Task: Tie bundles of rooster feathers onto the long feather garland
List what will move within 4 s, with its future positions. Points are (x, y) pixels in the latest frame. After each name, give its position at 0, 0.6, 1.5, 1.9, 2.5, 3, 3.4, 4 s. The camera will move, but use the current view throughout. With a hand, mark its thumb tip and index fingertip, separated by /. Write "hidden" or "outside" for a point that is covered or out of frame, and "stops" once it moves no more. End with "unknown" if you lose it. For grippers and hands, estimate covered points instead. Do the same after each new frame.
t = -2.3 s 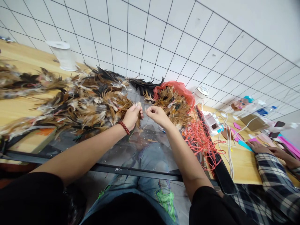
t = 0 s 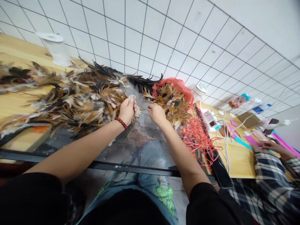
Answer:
small bundle of brown rooster feathers: (134, 105) (136, 108) (142, 109) (136, 107) (142, 110) (142, 110) (145, 115) (146, 116)
thin pale tying string: (144, 108) (144, 107) (146, 109) (142, 116) (144, 111) (144, 110) (148, 115) (149, 114)
left hand: (135, 97)/(135, 103) (139, 100)/(139, 106) (148, 104)/(145, 110) (139, 100)/(138, 106) (146, 107)/(145, 111) (147, 105)/(144, 109) (154, 114)/(146, 119) (152, 113)/(146, 118)
right hand: (149, 108)/(147, 108) (146, 107)/(145, 109) (148, 107)/(145, 105) (144, 117)/(143, 116) (145, 107)/(146, 111) (143, 109)/(146, 106) (149, 115)/(147, 111) (148, 109)/(148, 110)

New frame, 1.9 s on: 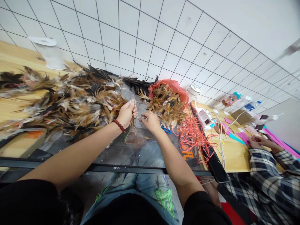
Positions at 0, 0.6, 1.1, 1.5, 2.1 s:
small bundle of brown rooster feathers: (133, 109) (139, 111) (139, 111) (142, 116) (142, 117)
thin pale tying string: (139, 117) (141, 112) (141, 111) (145, 116) (145, 115)
left hand: (135, 102)/(135, 107) (142, 108)/(141, 112) (143, 106)/(141, 111) (151, 115)/(143, 120) (149, 114)/(143, 119)
right hand: (141, 119)/(140, 117) (142, 108)/(142, 112) (140, 110)/(143, 107) (146, 115)/(144, 112) (145, 110)/(145, 111)

